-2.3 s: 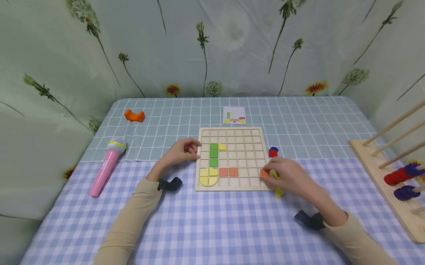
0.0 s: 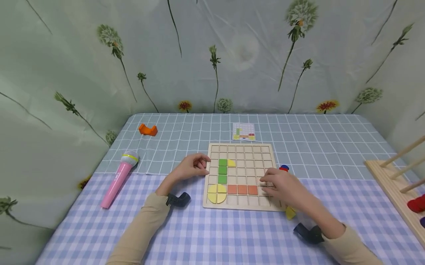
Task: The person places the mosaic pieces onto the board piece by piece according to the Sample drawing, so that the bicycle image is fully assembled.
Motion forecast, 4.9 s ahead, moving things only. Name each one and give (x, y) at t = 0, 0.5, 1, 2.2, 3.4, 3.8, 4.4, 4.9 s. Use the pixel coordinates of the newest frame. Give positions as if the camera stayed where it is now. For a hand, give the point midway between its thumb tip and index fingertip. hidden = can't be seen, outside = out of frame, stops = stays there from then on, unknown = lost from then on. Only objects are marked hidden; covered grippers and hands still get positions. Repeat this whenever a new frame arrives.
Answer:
red quarter-circle tile: hidden hidden (293, 181) (291, 171) (281, 175) (270, 178) (265, 179) (263, 179)
right hand: (261, 187) (276, 184) (292, 185) (288, 174) (278, 177) (266, 180) (260, 182) (258, 183)

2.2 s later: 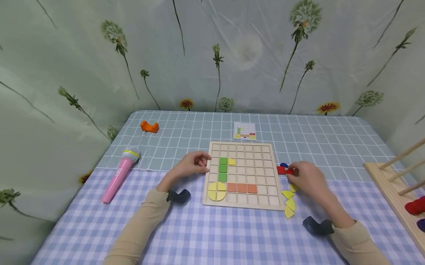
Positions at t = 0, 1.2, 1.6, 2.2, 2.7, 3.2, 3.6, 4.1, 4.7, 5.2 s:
red quarter-circle tile: (290, 172) (281, 175) (270, 177) (264, 178) stops
right hand: (287, 174) (278, 177) (266, 180) (260, 181) (258, 182) (256, 182) (261, 178) (286, 170) (281, 169) (280, 172)

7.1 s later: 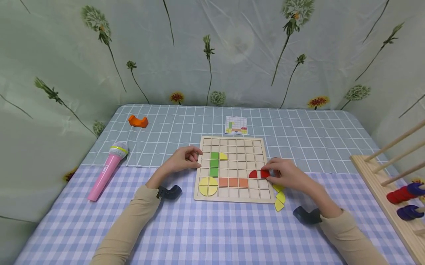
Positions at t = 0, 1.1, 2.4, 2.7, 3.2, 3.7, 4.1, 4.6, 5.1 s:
yellow quarter-circle tile: hidden hidden (284, 181) (283, 182) (284, 180) (275, 187) (266, 192) stops
right hand: (262, 176) (265, 172) (283, 184) (282, 184) (282, 184) (272, 190) (264, 195) (262, 195) (266, 192)

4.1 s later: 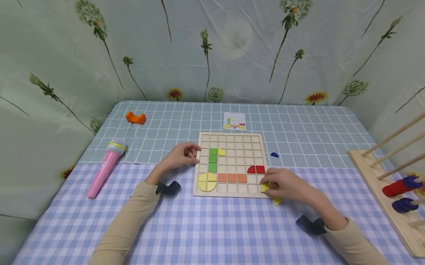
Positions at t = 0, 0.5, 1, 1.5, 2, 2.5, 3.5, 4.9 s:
yellow quarter-circle tile: (276, 183) (276, 183) (276, 183) (275, 183) (275, 183) (276, 182) (262, 177) (252, 179)
right hand: (263, 190) (260, 191) (264, 187) (273, 183) (274, 185) (273, 185) (261, 182) (252, 182)

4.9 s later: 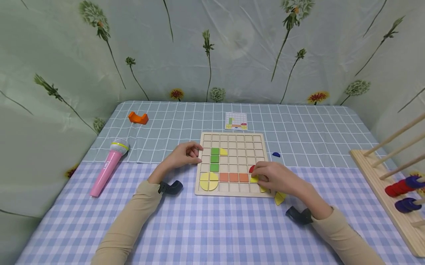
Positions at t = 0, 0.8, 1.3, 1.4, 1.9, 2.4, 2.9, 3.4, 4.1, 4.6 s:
yellow quarter-circle tile: (282, 192) (282, 192) (282, 192) (282, 192) (282, 192) (283, 187) (280, 183) (269, 179) (264, 179) (263, 178)
right hand: (254, 182) (262, 183) (279, 191) (280, 193) (280, 196) (280, 191) (277, 185) (266, 181) (261, 181) (261, 181)

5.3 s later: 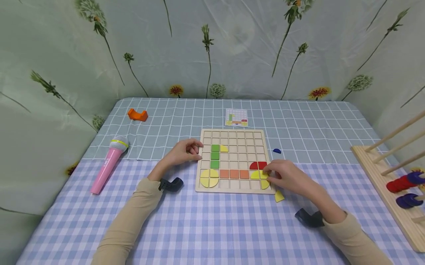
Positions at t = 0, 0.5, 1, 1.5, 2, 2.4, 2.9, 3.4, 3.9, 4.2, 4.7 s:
yellow quarter-circle tile: (279, 197) (279, 197) (279, 196) (280, 195) (288, 200) (295, 205) (296, 205) (287, 197) (263, 188) (255, 184) (254, 182)
right hand: (265, 178) (277, 189) (278, 200) (276, 200) (279, 196) (291, 206) (293, 210) (285, 201) (263, 191) (256, 188) (255, 185)

